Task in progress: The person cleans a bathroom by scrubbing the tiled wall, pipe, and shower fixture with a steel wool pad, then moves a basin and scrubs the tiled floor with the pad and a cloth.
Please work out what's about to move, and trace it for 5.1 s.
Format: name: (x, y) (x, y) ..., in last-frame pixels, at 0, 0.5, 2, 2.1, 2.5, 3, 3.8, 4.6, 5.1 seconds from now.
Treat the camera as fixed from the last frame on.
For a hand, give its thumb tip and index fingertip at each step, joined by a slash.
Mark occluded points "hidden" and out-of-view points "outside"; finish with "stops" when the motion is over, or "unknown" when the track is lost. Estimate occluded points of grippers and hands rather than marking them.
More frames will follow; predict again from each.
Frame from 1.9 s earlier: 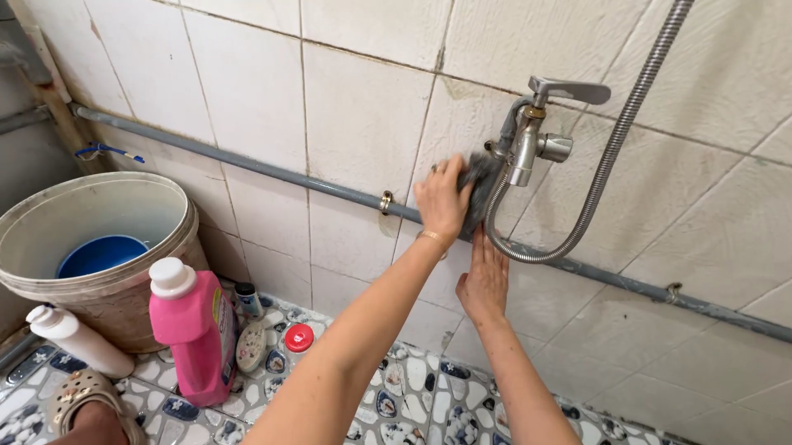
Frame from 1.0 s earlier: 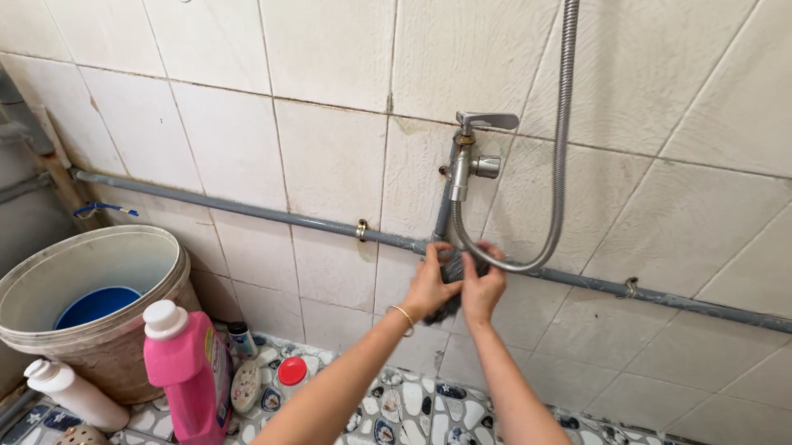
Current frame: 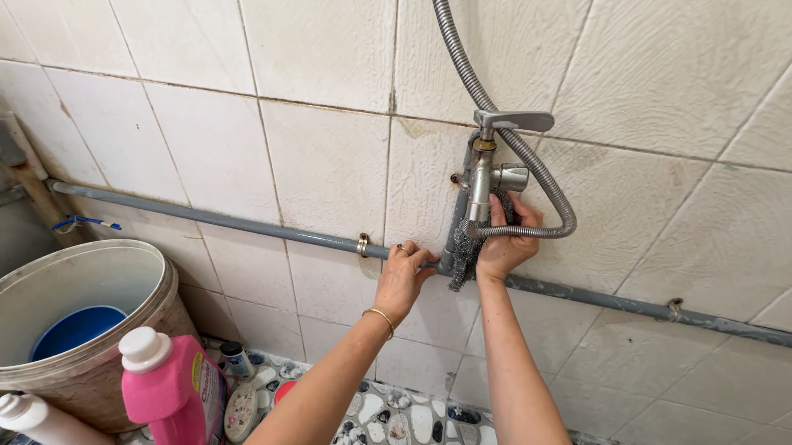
gray steel wool pad: (469, 244) (481, 291) (620, 318) (531, 296) (749, 382) (725, 348) (786, 331) outside outside
metal shower hose: (540, 173) (580, 236) stops
left hand: (433, 273)/(434, 261) (428, 270)/(429, 257) (449, 278)/(448, 264) (451, 278)/(449, 264) (453, 275)/(451, 262) (508, 319)/(524, 294) (627, 312)/(657, 302) (600, 422)/(595, 431) outside
right hand: (492, 198)/(507, 197) (478, 253)/(482, 242) (616, 308)/(628, 301) (526, 305)/(548, 284) (730, 364)/(773, 369) (716, 341)/(750, 360) (739, 327)/outside (637, 431)/(645, 412) outside

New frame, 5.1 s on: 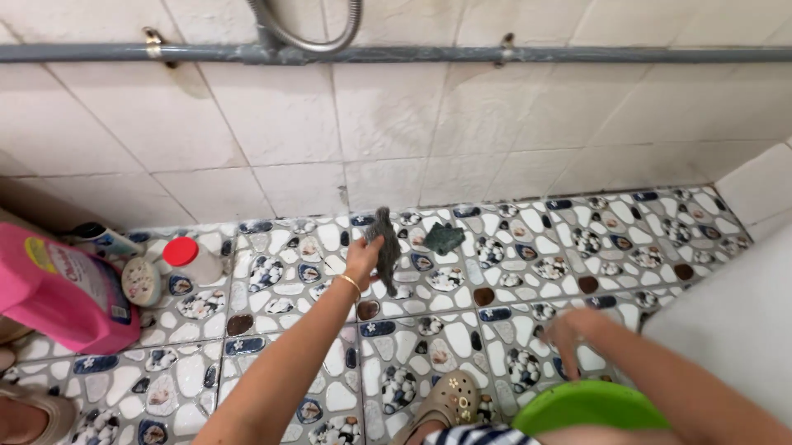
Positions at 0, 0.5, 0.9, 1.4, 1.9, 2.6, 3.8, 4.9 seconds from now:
gray steel wool pad: (385, 248) (358, 273) (334, 233) (307, 238) (330, 303) (327, 319) hidden hidden
green plastic basin: (592, 414) (569, 382) (549, 263) (400, 214) (323, 199) (271, 136) (130, 256) outside
left hand: (381, 237)/(382, 241) (354, 261)/(355, 266) (329, 227)/(331, 236) (299, 226)/(301, 238) (326, 293)/(325, 295) (315, 250)/(298, 258) (267, 273)/(269, 273) outside
right hand: (577, 370)/(543, 338) (573, 327)/(567, 320) (612, 204)/(615, 196) (481, 169)/(494, 178) (428, 178)/(422, 153) (413, 127)/(412, 123) (249, 170)/(219, 131) outside

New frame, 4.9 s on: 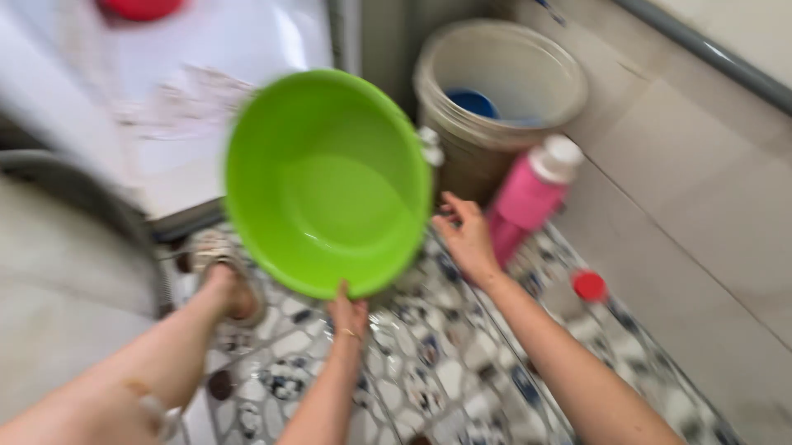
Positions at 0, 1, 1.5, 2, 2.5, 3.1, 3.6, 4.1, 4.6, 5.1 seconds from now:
gray steel wool pad: hidden (549, 403) (560, 366) (571, 370) (644, 436) outside outside outside outside outside
green plastic basin: (328, 185) (370, 254) stops
left hand: (344, 282)/(337, 280) (506, 339)/(500, 336) (511, 416)/(544, 380) (511, 418)/(542, 382) (511, 429)/(539, 392) outside (523, 407)/(518, 397) outside/(476, 430) outside/(490, 411) outside/(477, 409)
right hand: (439, 222)/(448, 197) (544, 418)/(554, 390) (576, 381)/(575, 365) (580, 385)/(579, 367) (631, 440)/(644, 427) (688, 443)/(714, 438) outside/(676, 442) outside outside/(653, 436) outside/(680, 430)

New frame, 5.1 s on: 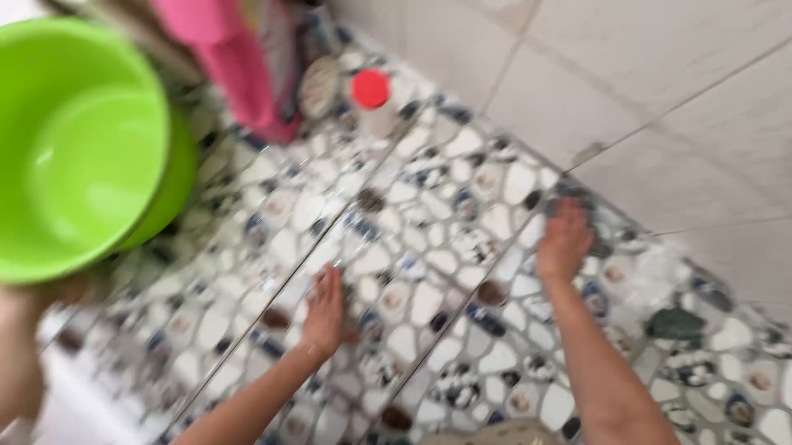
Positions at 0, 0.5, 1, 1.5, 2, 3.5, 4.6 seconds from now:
gray steel wool pad: (573, 215) (500, 251) (448, 157) (313, 157) (245, 244) (234, 178) (304, 159)
left hand: (354, 343)/(328, 272) (356, 325)/(314, 267) (315, 266)/(292, 251) (255, 259)/(238, 254) (208, 258)/(194, 247) (201, 247)/(199, 233) (228, 226)/(232, 214)
right hand: (532, 230)/(532, 212) (457, 268)/(458, 247) (405, 199)/(409, 169) (314, 179)/(301, 160) (267, 239)/(249, 221) (264, 211)/(240, 197) (299, 218)/(288, 203)

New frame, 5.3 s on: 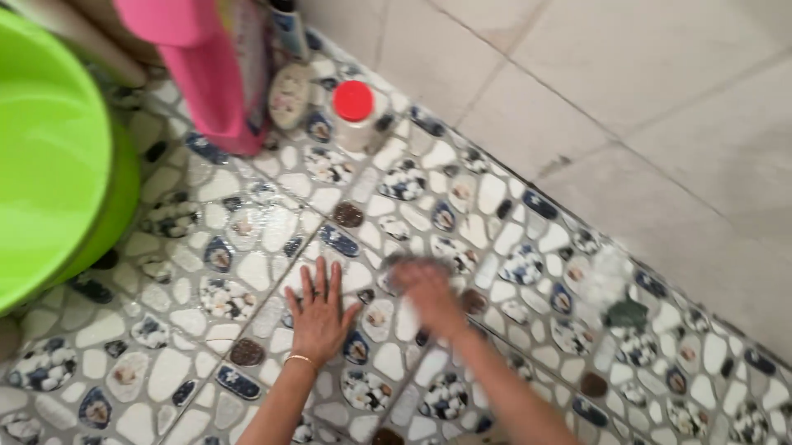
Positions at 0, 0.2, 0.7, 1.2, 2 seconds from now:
gray steel wool pad: (413, 272) (504, 256) (565, 264) (510, 312) (559, 300)
crumpled clear plastic bag: (601, 283) (601, 283) (616, 307) (493, 278) (384, 213)
dark green scouring cloth: (625, 314) (625, 314) (625, 314) (475, 297) (429, 276)
left hand: (361, 304)/(335, 262) (372, 342)/(354, 287) (372, 357)/(358, 306) (401, 340)/(386, 297) (343, 234)/(357, 210)
right hand: (415, 293)/(402, 274) (474, 267)/(479, 245) (558, 270)/(563, 254) (494, 292)/(499, 276) (489, 271)/(492, 259)

